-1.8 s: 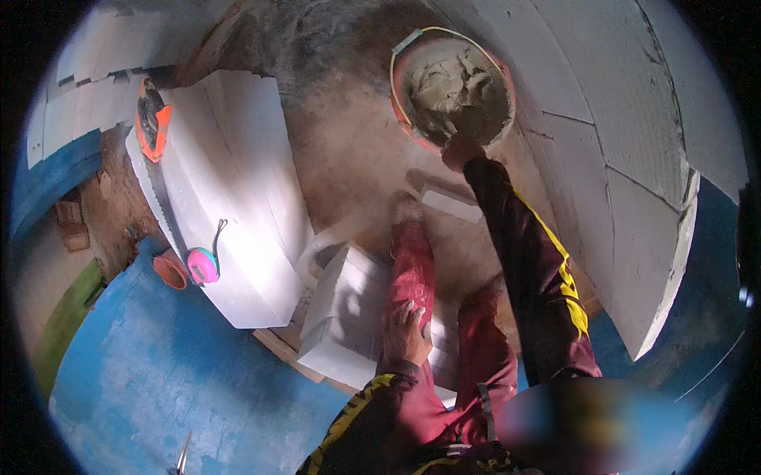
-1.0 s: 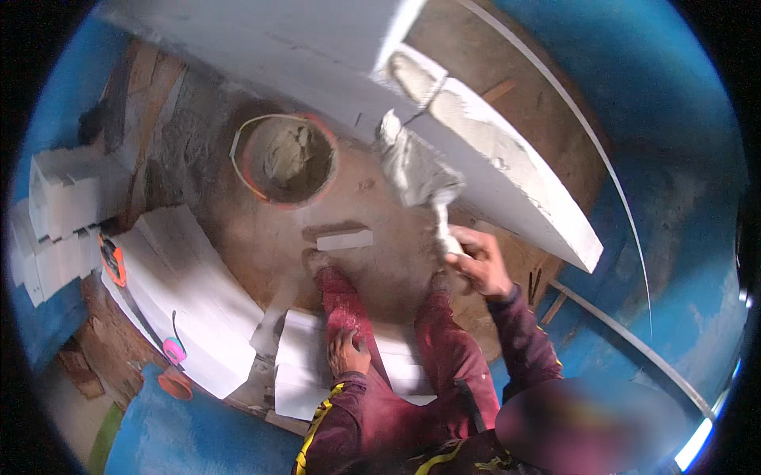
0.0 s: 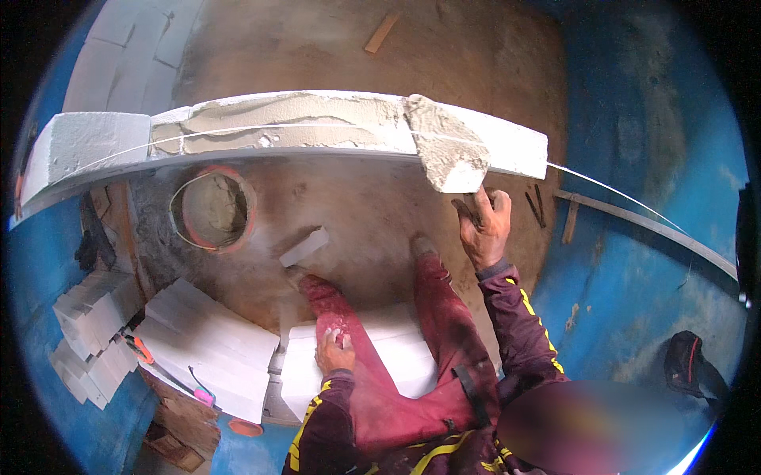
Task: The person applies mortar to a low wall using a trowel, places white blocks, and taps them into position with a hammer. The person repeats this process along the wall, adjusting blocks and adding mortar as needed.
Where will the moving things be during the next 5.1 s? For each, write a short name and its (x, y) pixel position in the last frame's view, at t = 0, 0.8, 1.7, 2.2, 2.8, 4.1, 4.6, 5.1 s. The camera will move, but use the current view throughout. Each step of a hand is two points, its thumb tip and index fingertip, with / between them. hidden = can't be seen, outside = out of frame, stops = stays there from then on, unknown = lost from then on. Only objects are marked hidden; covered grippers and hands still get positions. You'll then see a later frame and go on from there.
mortar trowel with wooden handle: (453, 160) (435, 200) (235, 222) (229, 224) (479, 169) (555, 184) (476, 174) (483, 174)
left hand: (347, 337)/(337, 331) (339, 343)/(330, 336) (327, 346)/(319, 340) (326, 348)/(319, 340) (336, 336)/(327, 328) (335, 361)/(323, 352) (338, 378)/(324, 368) (345, 376)/(332, 364)
right hand: (470, 216)/(477, 185) (431, 256)/(410, 234) (242, 237)/(243, 222) (254, 237)/(256, 229) (460, 238)/(461, 230) (507, 216)/(512, 196) (461, 226)/(474, 214) (449, 219)/(459, 223)

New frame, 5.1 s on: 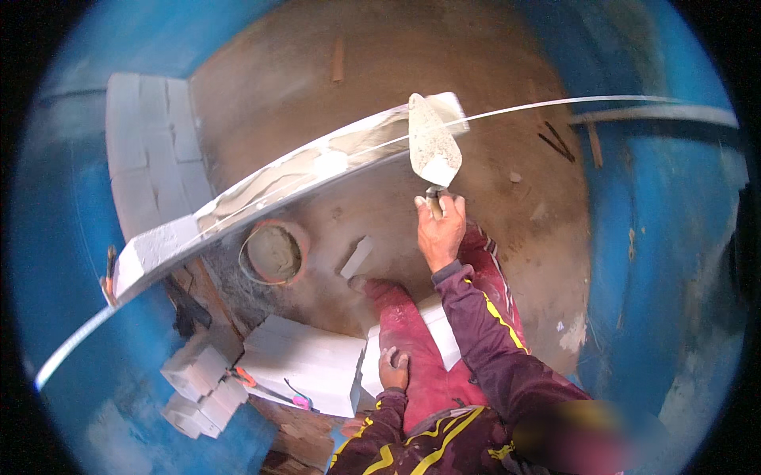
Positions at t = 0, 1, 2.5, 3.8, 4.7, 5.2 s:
mortar trowel with wooden handle: (435, 158) (223, 257) (255, 284) (210, 261) (206, 269) (175, 294)
left hand: (405, 356)/(394, 348) (389, 365)/(380, 356) (396, 354)/(385, 348) unknown
right hand: (419, 207)/(432, 206) (278, 268)/(273, 253) (302, 274)/(304, 272) (220, 287)/(224, 280) (211, 291)/(216, 285) (235, 297)/(216, 298)

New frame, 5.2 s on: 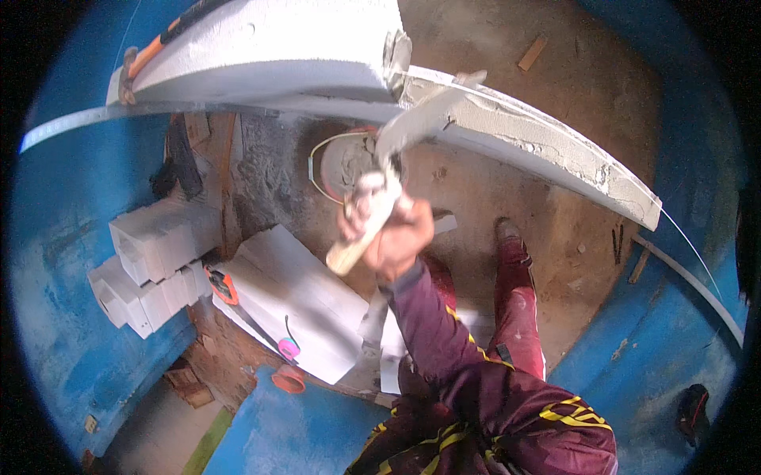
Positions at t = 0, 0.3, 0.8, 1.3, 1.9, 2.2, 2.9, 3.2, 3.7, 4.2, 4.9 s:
mortar trowel with wooden handle: (395, 140) (312, 228) (386, 169) (367, 184) (375, 175) stops
large white rectangular block: (464, 335) (464, 335) (464, 335) (464, 335) (424, 398) (428, 413) (433, 446) (445, 429) (443, 447) (425, 473) outside
right hand: (406, 205)/(364, 186) (354, 269)/(323, 276) (417, 162)/(411, 154) (395, 184)/(385, 173) (375, 338)/(368, 324) (374, 353)/(368, 339) (433, 385)/(426, 398) (461, 373)/(465, 385) (462, 366)/(463, 377) (460, 356)/(440, 354) (470, 365)/(473, 339)

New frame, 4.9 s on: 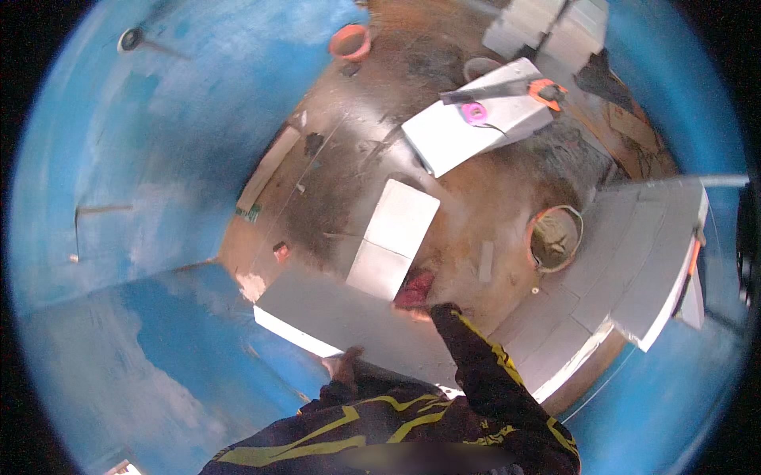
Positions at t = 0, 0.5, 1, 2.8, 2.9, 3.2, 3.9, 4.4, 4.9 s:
large white rectangular block: (357, 327) (486, 319) (588, 467) (570, 390) (570, 390) (571, 387) (580, 389) (575, 401) (576, 396)
left hand: (354, 349)/(350, 349) (438, 319)/(446, 316) (554, 452)/(556, 453) (539, 373)/(533, 363) (539, 373)/(534, 361) (532, 381)/(537, 367) (557, 368)/(548, 361) (597, 374)/(589, 344) (590, 366)/(584, 346)
right hand: (399, 295)/(408, 293) (536, 368)/(552, 338) outside (546, 425)/(571, 422) (546, 424)/(572, 421) (550, 422)/(575, 421) (552, 424)/(579, 416) (540, 429)/(548, 423) (542, 429)/(549, 421)

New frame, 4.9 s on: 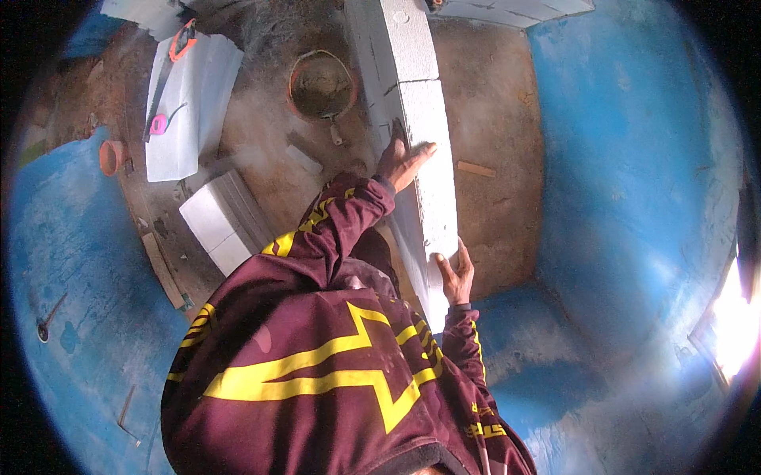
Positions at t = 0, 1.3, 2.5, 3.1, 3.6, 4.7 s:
large white rectangular block: (432, 196) (438, 164) (438, 164) (438, 164) (438, 164) (453, 212)
claw hammer with orange and black handle: hidden (489, 38) (477, 83) (530, 78) (476, 124) (399, 314)
left hand: (429, 151)/(413, 138) (412, 9)/outside outside outside outside (443, 190)/(462, 157)
right hand: (438, 257)/(454, 238) (483, 94)/(476, 95) (470, 145)/(477, 136) (496, 133)/(497, 135) (464, 179)/(472, 172) (393, 322)/(386, 311)

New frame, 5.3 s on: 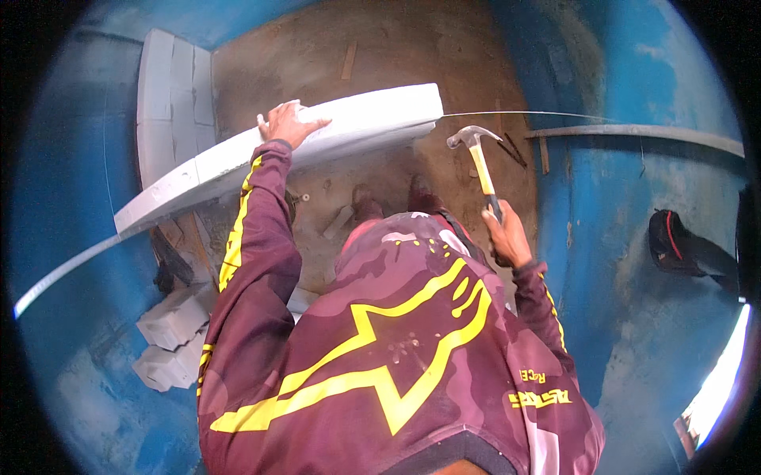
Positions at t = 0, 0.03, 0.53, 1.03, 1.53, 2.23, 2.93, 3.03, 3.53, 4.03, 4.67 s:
large white rectangular block: (327, 131) (327, 132) (316, 123) (315, 124) (297, 120) stops
claw hammer with orange and black handle: (483, 172) (481, 171) (412, 123) (400, 125) (373, 124) (265, 141) (235, 141) (250, 143) (357, 172) (466, 152) (446, 122)
left hand: (327, 122)/(296, 104) (327, 121)/(296, 103) (329, 114)/(294, 97) (328, 113)/(293, 97) (237, 114)/(205, 106) unknown
right hand: (481, 205)/(484, 204) (485, 212)/(490, 208) (431, 160)/(438, 144) (415, 167)/(425, 158) (392, 164)/(394, 153) (291, 159)/(294, 146) (259, 163)/(261, 150) (276, 159)/(278, 146) (380, 196)/(380, 186) (467, 169)/(465, 166) (444, 141)/(444, 140)

